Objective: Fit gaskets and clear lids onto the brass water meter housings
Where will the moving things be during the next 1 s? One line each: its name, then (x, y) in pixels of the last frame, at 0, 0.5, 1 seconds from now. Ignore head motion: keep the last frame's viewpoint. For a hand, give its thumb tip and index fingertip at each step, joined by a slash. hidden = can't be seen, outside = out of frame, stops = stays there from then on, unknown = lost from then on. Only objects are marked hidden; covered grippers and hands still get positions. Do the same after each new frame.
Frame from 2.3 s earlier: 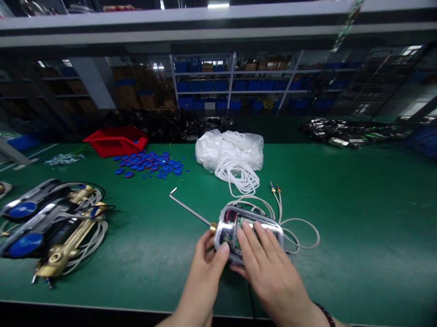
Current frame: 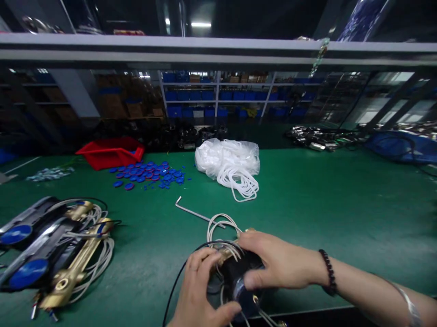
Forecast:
brass water meter with clear lid: (240, 277) (251, 252) (192, 253)
left hand: (236, 300)/(221, 256) (213, 275)/(223, 257) (153, 220)/(157, 220)
right hand: (236, 279)/(239, 265) (256, 238)/(245, 244) unknown

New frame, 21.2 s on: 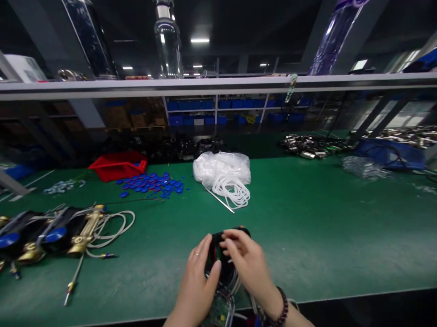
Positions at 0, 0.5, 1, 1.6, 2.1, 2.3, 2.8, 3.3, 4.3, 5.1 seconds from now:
open black water meter housing with brass fittings: (227, 254) (214, 246) stops
clear lid with green circuit board: (218, 311) (218, 311) (218, 311) (218, 311) (218, 311) (180, 308) (194, 318) (222, 309) stops
white rectangular rubber gasket: hidden hidden (241, 201) (203, 303) outside outside outside (226, 315) (213, 251) (219, 252)
left hand: (212, 262)/(210, 238) (194, 245)/(201, 228) (186, 266)/(187, 249) (169, 288)/(182, 299) outside (161, 323)/outside (174, 321)/(176, 297) outside/(195, 292) (193, 264)/(191, 263) (197, 252)/(194, 247)
right hand: (230, 237)/(226, 231) (228, 229)/(221, 228) (244, 201)/(243, 203) (232, 325)/(224, 324) outside/(215, 309) (223, 316)/(216, 293) (228, 318)/(216, 292) (255, 299)/(246, 273) (234, 235)/(230, 232) (232, 231)/(227, 230)

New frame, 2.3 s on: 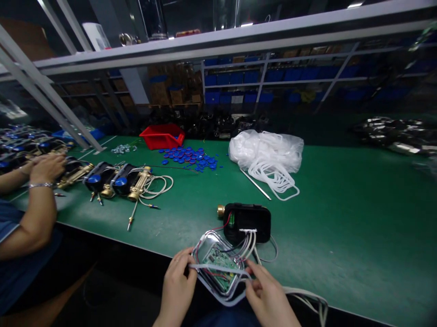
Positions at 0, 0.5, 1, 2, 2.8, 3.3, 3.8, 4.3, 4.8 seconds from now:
clear lid with green circuit board: (218, 263) (228, 275) (255, 279) stops
white rectangular rubber gasket: (221, 282) (227, 294) (252, 283) (245, 227) (252, 229) (249, 226) stops
left hand: (192, 266)/(196, 271) (203, 268)/(206, 252) (220, 281)/(222, 254) (223, 232)/(221, 230) (229, 223)/(226, 218) (227, 211)/(231, 212) (228, 206)/(229, 208) (232, 210)/(235, 203) (230, 237)/(224, 206)
right hand: (245, 282)/(240, 261) (251, 285)/(240, 261) (289, 283)/(278, 257) (272, 218)/(266, 214) (271, 213)/(264, 211) (268, 213)/(261, 212) (267, 209)/(263, 209) (254, 210)/(248, 203) (265, 240)/(260, 207)

